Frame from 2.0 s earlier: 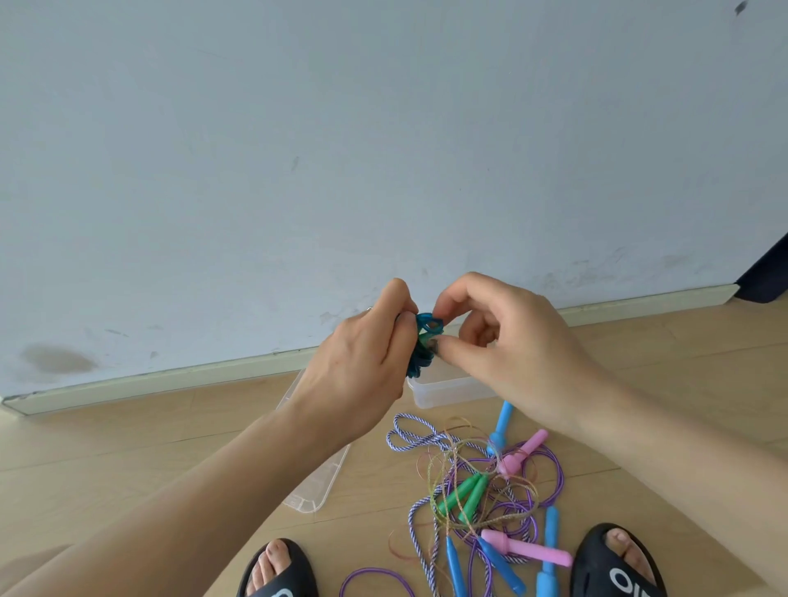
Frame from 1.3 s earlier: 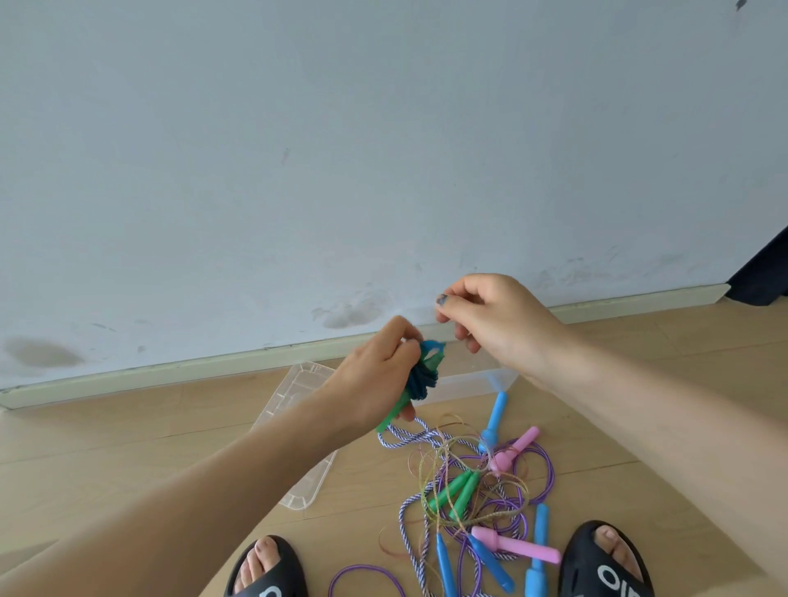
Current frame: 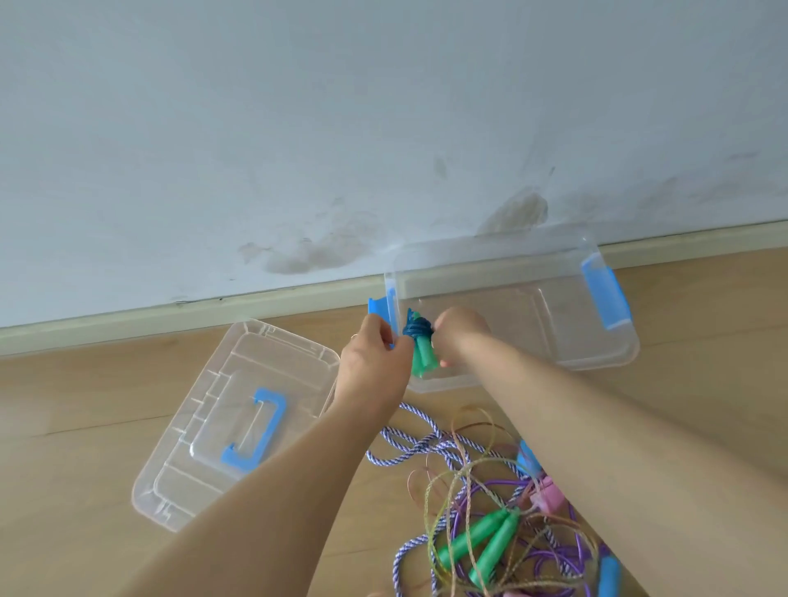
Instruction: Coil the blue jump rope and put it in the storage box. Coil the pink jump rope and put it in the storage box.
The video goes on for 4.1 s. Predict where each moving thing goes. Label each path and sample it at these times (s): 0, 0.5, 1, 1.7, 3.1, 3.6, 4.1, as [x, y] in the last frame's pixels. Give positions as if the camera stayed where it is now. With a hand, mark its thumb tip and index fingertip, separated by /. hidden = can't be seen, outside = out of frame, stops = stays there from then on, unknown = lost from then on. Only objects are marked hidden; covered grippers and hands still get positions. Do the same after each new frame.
left hand: [398, 342]/[396, 347] [396, 349]/[389, 365] [442, 510]/[445, 502] [446, 526]/[460, 500] outside unknown
right hand: [441, 348]/[439, 348] [462, 315]/[457, 303] [554, 504]/[543, 502] [503, 526]/[507, 505] unknown

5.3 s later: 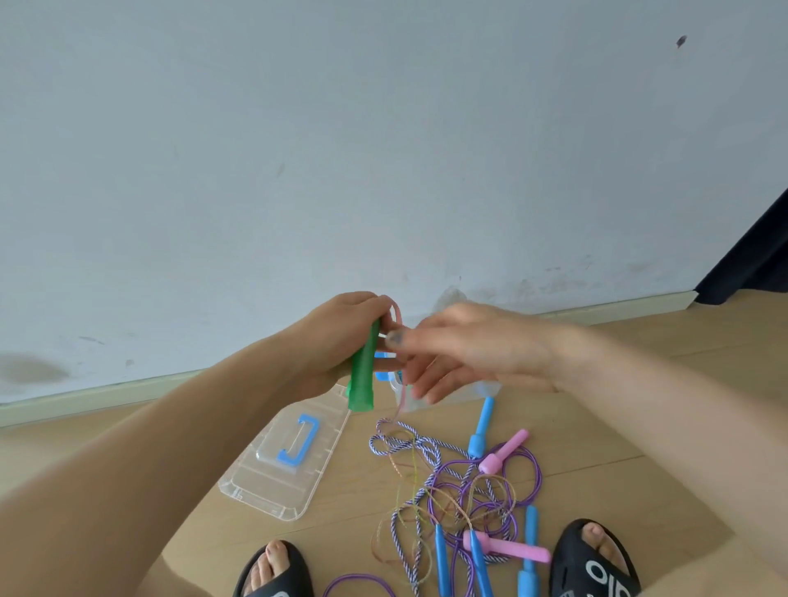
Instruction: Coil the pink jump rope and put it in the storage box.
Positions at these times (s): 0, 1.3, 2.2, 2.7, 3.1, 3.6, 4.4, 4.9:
pink jump rope with green handles: [368, 361] [391, 336] [389, 290] [392, 333] [411, 369] [415, 342] [439, 389] [443, 358]
left hand: [395, 312]/[399, 329] [405, 354]/[372, 350] [382, 321]/[361, 323] [394, 349]/[362, 349] [444, 397]/[403, 354] [436, 349]/[406, 352] [449, 408]/[421, 375] [453, 370]/[420, 324]
right hand: [390, 352]/[398, 365] [413, 315]/[414, 319] [432, 268]/[443, 298] [409, 351]/[429, 366] [422, 364]/[445, 378] [397, 303]/[429, 357] [417, 342]/[423, 365] [425, 337]/[429, 343]

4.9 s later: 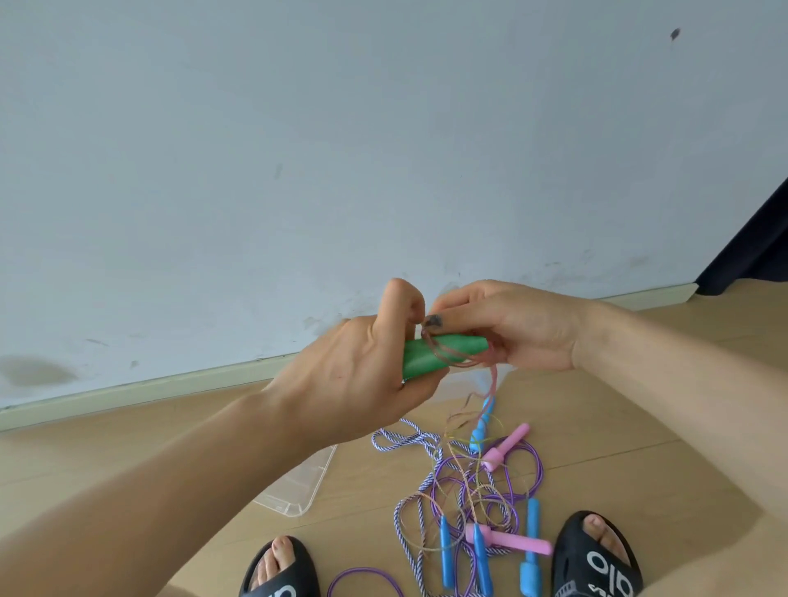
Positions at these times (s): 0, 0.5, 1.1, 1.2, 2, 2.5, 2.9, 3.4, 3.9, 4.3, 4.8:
pink jump rope with green handles: [438, 353] [405, 304] [402, 360] [415, 360] [429, 336] [386, 330] [426, 368] [437, 366] [389, 321] [418, 367] [434, 359]
left hand: [448, 364]/[415, 320] [418, 316]/[399, 308] [393, 362]/[392, 346] [400, 361]/[402, 339] [424, 343]/[413, 311] [365, 345]/[354, 332] [402, 364]/[384, 362] [419, 375]/[398, 367] [358, 342]/[348, 347] [391, 376]/[387, 366] [366, 381]/[369, 372]
right hand: [421, 332]/[426, 339] [413, 322]/[424, 347] [415, 350]/[439, 364] [414, 330]/[445, 346] [409, 335]/[433, 345] [391, 358]/[429, 396] [398, 314]/[459, 324] [403, 323]/[447, 340] [400, 357]/[423, 394] [395, 318]/[455, 341] [410, 306]/[463, 328]

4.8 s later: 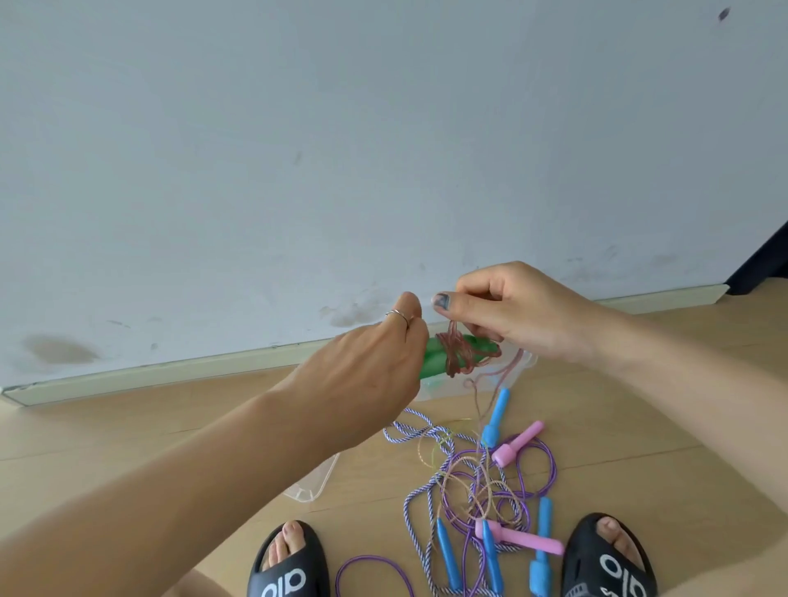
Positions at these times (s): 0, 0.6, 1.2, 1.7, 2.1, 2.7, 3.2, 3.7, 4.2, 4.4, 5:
pink jump rope with green handles: [454, 353] [462, 352] [416, 308] [466, 369] [439, 354] [456, 373] [469, 368] [413, 337] [475, 370] [459, 352] [406, 349]
left hand: [383, 372]/[386, 364] [416, 356]/[427, 326] [381, 309]/[367, 309] [387, 375]/[405, 367] [403, 350]/[400, 350] [414, 364]/[412, 363] [416, 367]/[414, 362] [376, 337]/[371, 339] [400, 392]/[413, 379] [428, 359]/[415, 349] [372, 347]/[369, 349]
right hand: [432, 298]/[485, 323] [420, 289]/[449, 331] [429, 330]/[463, 377] [444, 285]/[497, 312] [442, 292]/[506, 308] [438, 295]/[503, 301] [439, 282]/[495, 294] [439, 307]/[507, 309] [439, 296]/[487, 311] [426, 334]/[454, 355] [415, 314]/[471, 345]

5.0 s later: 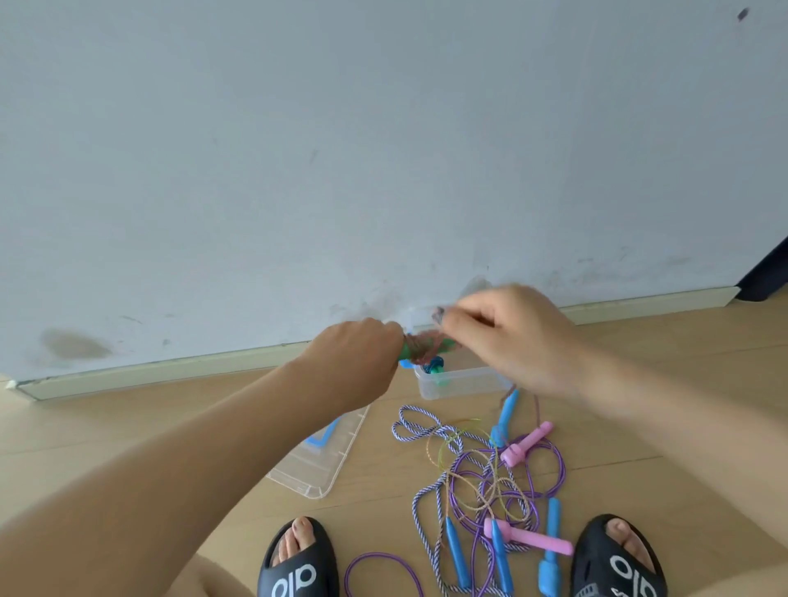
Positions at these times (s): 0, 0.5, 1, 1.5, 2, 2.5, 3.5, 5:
pink jump rope with green handles: [424, 346] [460, 364] [470, 389] [476, 370] [439, 314] [411, 310] [442, 308] [420, 335]
left hand: [388, 345]/[385, 346] [422, 366]/[413, 363] [445, 396]/[441, 394] [441, 369]/[429, 362] [426, 333]/[411, 321] [395, 342]/[390, 333] [441, 344]/[421, 351] [404, 357]/[388, 365]
right hand: [436, 312]/[492, 342] [434, 282]/[498, 298] [405, 325]/[474, 349] [440, 298]/[509, 281] [441, 330]/[456, 349] [422, 346]/[462, 390] [443, 328]/[465, 359] [428, 352]/[487, 373]

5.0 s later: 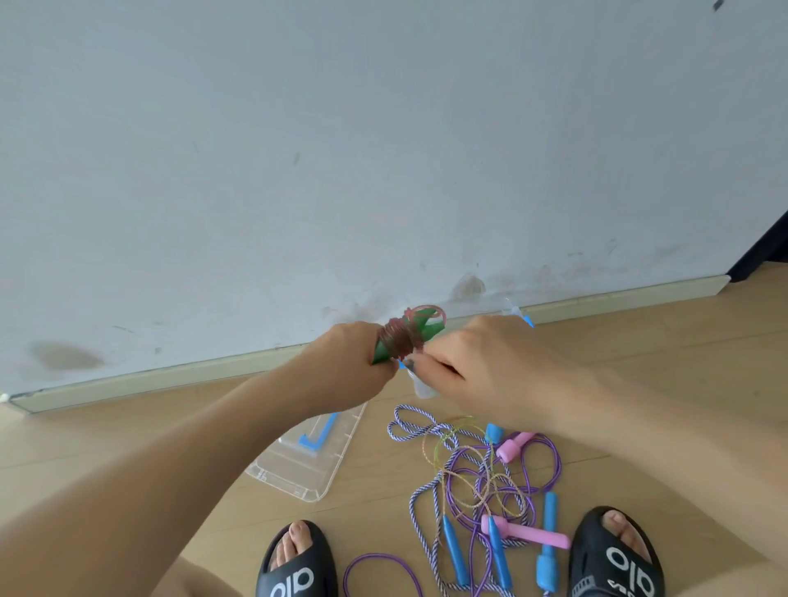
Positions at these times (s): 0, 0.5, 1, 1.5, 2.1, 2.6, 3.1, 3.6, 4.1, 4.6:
pink jump rope with green handles: [404, 335] [434, 369] [431, 375] [433, 367] [439, 350] [418, 327] [427, 338] stops
left hand: [390, 357]/[373, 366] [414, 374]/[405, 372] [406, 372]/[405, 357] [465, 379]/[439, 374] [433, 325]/[435, 370] [417, 297]/[425, 329] [421, 300]/[433, 350] [426, 298]/[430, 345] [419, 295]/[433, 344] [426, 301]/[431, 350]
right hand: [410, 352]/[469, 370] [405, 324]/[469, 322] [400, 325]/[438, 360] [407, 307]/[435, 385] [441, 297]/[460, 327] [447, 314]/[436, 320] [462, 309]/[457, 308] [459, 299]/[451, 294] [459, 303]/[460, 296] [462, 307]/[455, 296]

